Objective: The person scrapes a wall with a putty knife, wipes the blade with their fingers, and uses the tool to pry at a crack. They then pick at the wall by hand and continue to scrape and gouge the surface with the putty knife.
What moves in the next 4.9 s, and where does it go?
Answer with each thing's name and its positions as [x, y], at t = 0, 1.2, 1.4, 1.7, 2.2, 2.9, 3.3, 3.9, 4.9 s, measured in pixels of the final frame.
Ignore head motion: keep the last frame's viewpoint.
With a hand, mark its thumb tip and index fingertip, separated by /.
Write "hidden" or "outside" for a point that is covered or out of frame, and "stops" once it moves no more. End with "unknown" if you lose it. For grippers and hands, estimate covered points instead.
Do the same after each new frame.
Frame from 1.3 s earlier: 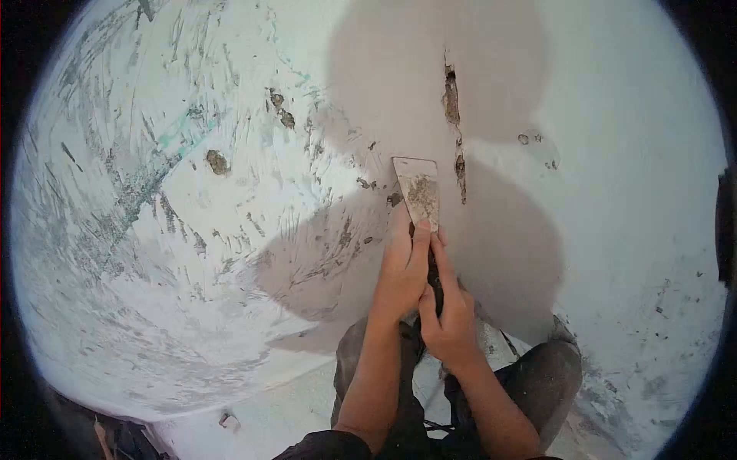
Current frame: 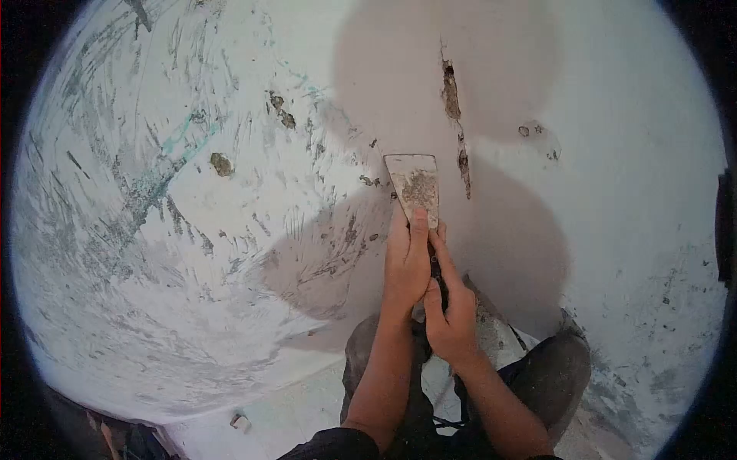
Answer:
putty knife with black handle: [421, 216] [378, 274] [359, 299] [353, 307] [347, 312] [344, 311] [341, 312] [338, 304] [405, 239]
left hand: [419, 206]/[422, 194] [322, 276]/[351, 167] [267, 319]/[315, 183] [252, 327]/[301, 224] [246, 321]/[283, 243] [242, 331]/[264, 244] [236, 326]/[262, 245] [255, 305]/[269, 239] [256, 277]/[270, 196]
right hand: [432, 283]/[439, 234] [395, 346]/[392, 306] [387, 351]/[371, 322] [384, 358]/[364, 334] [375, 369]/[362, 339] [374, 369]/[361, 340] [376, 369]/[357, 344] [384, 359]/[364, 333] [457, 317]/[456, 269]

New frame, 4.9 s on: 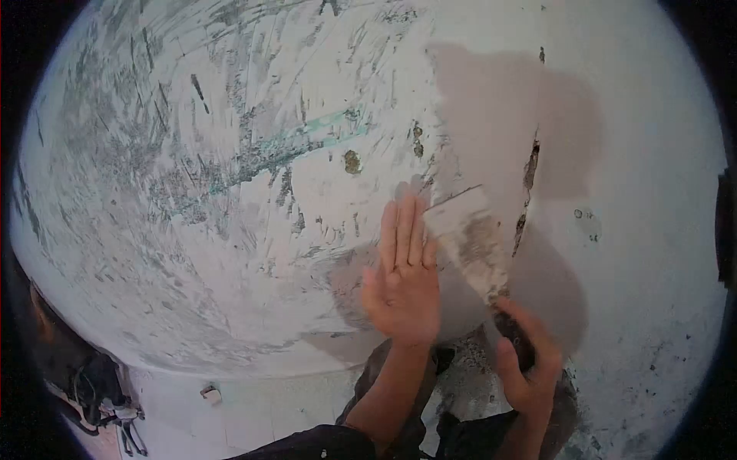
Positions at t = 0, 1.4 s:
putty knife with black handle: [487, 270] [516, 323]
left hand: [363, 267]/[389, 205] [320, 346]/[440, 210]
right hand: [509, 336]/[516, 301] [598, 379]/[580, 336]

